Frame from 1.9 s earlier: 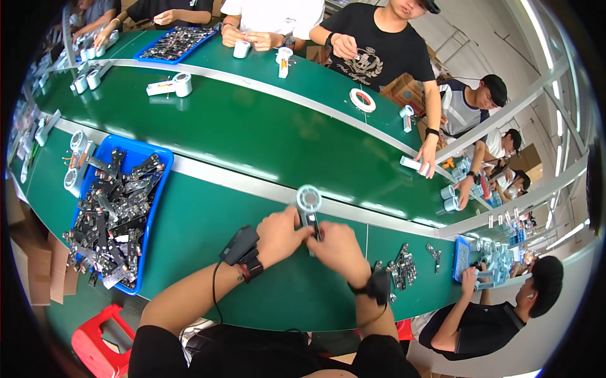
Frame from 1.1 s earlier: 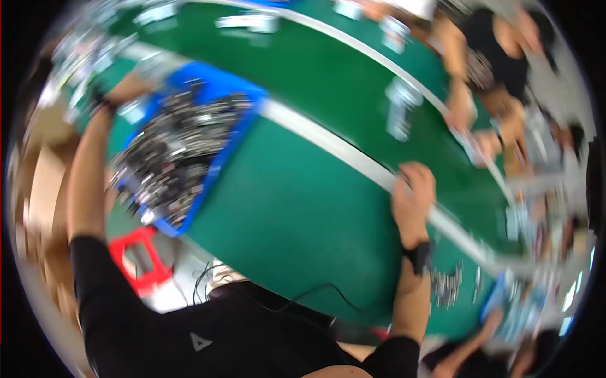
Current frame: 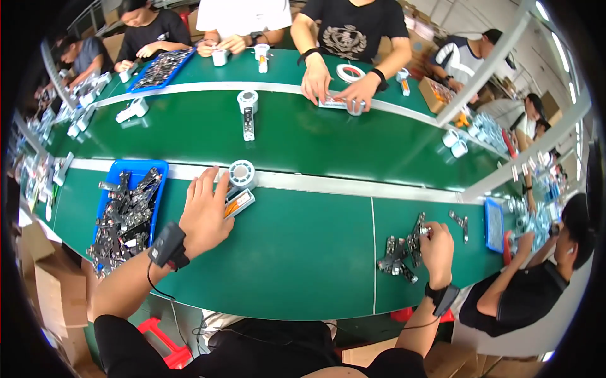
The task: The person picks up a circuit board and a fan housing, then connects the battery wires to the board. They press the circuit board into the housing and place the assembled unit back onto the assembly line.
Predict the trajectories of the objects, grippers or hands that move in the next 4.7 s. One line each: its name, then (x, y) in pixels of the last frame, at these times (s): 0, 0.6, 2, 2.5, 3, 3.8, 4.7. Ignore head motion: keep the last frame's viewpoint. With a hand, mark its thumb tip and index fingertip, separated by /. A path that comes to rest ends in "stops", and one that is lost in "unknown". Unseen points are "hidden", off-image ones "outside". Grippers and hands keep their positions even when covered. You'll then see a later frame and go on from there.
light blue fan housing: (235, 205) (287, 248) (308, 226) (304, 223) stops
narrow black circuit board: (421, 230) (315, 228) (276, 236) (277, 239) (283, 233) stops
left hand: (227, 217)/(223, 176) (284, 248)/(289, 243) (286, 240)/(288, 218) (282, 241)/(292, 224) (279, 240)/(293, 225) (278, 241)/(293, 232) (280, 236)/(290, 219)
right hand: (427, 236)/(429, 227) (330, 208)/(325, 205) (296, 247)/(294, 240) (289, 234)/(295, 229) (297, 235)/(298, 232) (296, 236)/(300, 229) (311, 228)/(307, 219)

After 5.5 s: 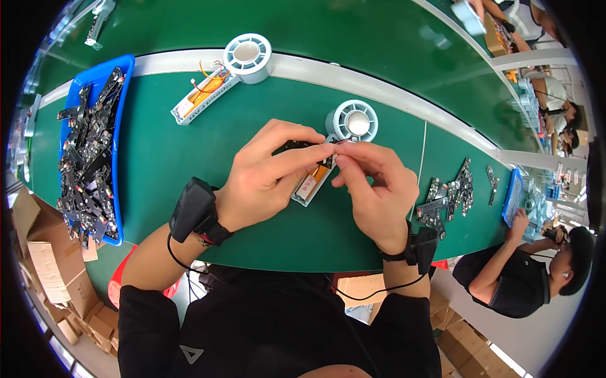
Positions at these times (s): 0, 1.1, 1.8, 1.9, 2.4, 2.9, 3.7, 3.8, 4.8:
narrow black circuit board: (303, 148) (300, 149) (302, 152) (303, 152) (311, 160) (315, 159) (325, 154) (326, 154) (333, 179)
left hand: (307, 161)/(328, 146) (291, 156)/(313, 137) (294, 157)/(317, 142) (294, 158)/(317, 143) (300, 162)/(324, 150) (302, 171)/(335, 157) (325, 168)/(335, 142) (324, 168)/(332, 141) (334, 162)/(338, 155)
right hand: (337, 162)/(340, 145) (328, 160)/(328, 152) (324, 159)/(325, 150) (324, 159)/(324, 150) (328, 162)/(330, 151) (337, 166)/(348, 164) (344, 152)/(347, 144) (348, 151)/(350, 144) (352, 164)/(354, 144)

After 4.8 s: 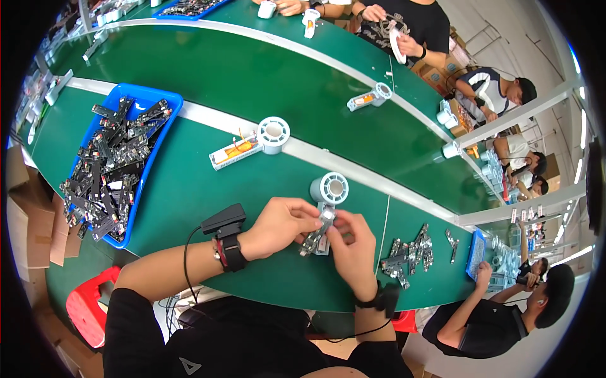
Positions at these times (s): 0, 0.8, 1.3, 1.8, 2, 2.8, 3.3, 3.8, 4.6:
light blue fan housing: (328, 208) (329, 206) (328, 202) (399, 133) stops
light blue fan housing: (252, 144) (252, 144) (252, 144) (256, 143) (298, 158) (322, 173) stops
narrow black circuit board: (317, 232) (325, 230) (328, 220) (398, 139) (394, 144) stops
narrow black circuit board: hidden hidden hidden hidden hidden (284, 166) (299, 178) (303, 181) (303, 173)
left hand: (319, 220)/(321, 217) (325, 223)/(314, 220) (328, 213)/(316, 209) (247, 163)/(243, 148) (287, 182)/(284, 169) (299, 171)/(301, 158) (295, 170)/(310, 161) (300, 177)/(314, 171) (303, 180)/(308, 164)
right hand: (331, 224)/(334, 209) (327, 223)/(331, 219) (320, 225)/(338, 228) (392, 150)/(402, 158) (404, 220)/(415, 213) (321, 181)/(326, 167) (316, 176)/(319, 171) (319, 176)/(323, 172) (322, 176)/(325, 167)

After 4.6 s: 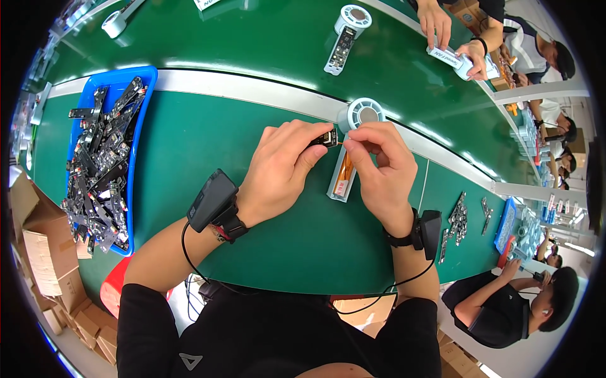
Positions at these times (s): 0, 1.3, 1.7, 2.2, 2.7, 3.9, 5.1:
narrow black circuit board: (322, 140) (330, 151) (328, 151) (332, 150) (335, 150) (318, 147) (324, 161)
left hand: (322, 149)/(328, 128) (324, 156)/(338, 136) (327, 160)/(339, 136) (327, 157)/(342, 132) (331, 158)/(345, 135) (324, 160)/(339, 142) (329, 173)/(333, 148)
right hand: (348, 143)/(351, 132) (351, 152)/(365, 138) (354, 144)/(365, 133) (352, 154)/(354, 142) (356, 154)/(358, 145) (355, 139)/(361, 124) (358, 155)/(352, 146)

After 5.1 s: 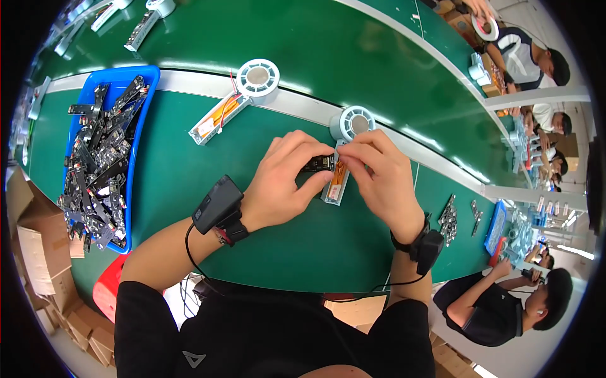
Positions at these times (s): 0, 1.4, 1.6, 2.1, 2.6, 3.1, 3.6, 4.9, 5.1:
light blue fan housing: (346, 149) (346, 149) (346, 149) (346, 149) (346, 149) (346, 149) (346, 149) (342, 102) (404, 66)
light blue fan housing: (237, 99) (237, 99) (237, 99) (237, 99) (237, 99) (237, 99) (237, 99) (237, 99) (254, 100)
narrow black circuit board: (318, 163) (303, 159) (301, 164) (317, 155) (320, 160) (325, 165) (317, 180) (335, 116) (394, 66)
left hand: (322, 174)/(327, 151) (313, 177)/(336, 162) (313, 176)/(335, 163) (318, 168)/(332, 148) (333, 168)/(333, 155) (335, 170)/(327, 166) (333, 164)/(331, 162) (321, 135)/(312, 122) (243, 106)/(236, 82)
right hand: (350, 158)/(344, 149) (334, 172)/(343, 154) (329, 174)/(341, 162) (342, 169)/(344, 149) (342, 164)/(343, 154) (351, 170)/(348, 161) (350, 164)/(351, 156) (343, 135)/(356, 137) (388, 82)/(394, 92)

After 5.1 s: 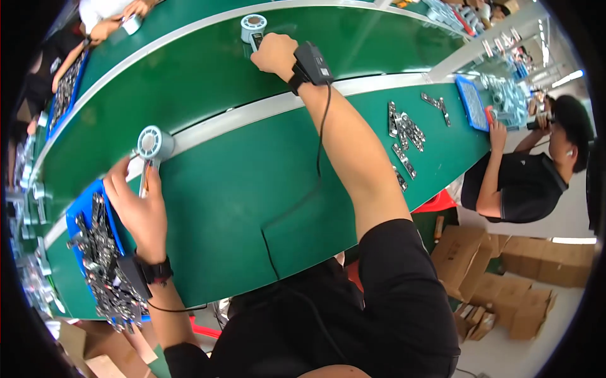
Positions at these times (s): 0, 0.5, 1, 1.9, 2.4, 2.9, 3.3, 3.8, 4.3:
light blue fan housing: (255, 36) (226, 48) stops
light blue fan housing: (150, 163) (200, 166) (206, 165) stops
narrow black circuit board: (258, 41) (234, 53) stops
narrow black circuit board: hidden (372, 149) (236, 195) (203, 182) (211, 185) (208, 182) (205, 180) (207, 179) (208, 169)
left hand: (148, 170)/(131, 161) (214, 197)/(195, 172) (223, 200)/(225, 192) (208, 183)/(205, 164) (205, 181)/(216, 165) (206, 181)/(214, 162) (207, 180)/(214, 161) (202, 178)/(219, 180) (207, 175)/(215, 161)
right hand: (252, 59)/(265, 62) (373, 145)/(380, 137) (260, 221)/(246, 224) (225, 175)/(220, 167) (221, 168)/(217, 164) (220, 170)/(218, 167) (218, 170)/(215, 165) (216, 167)/(209, 164) (242, 181)/(239, 175)

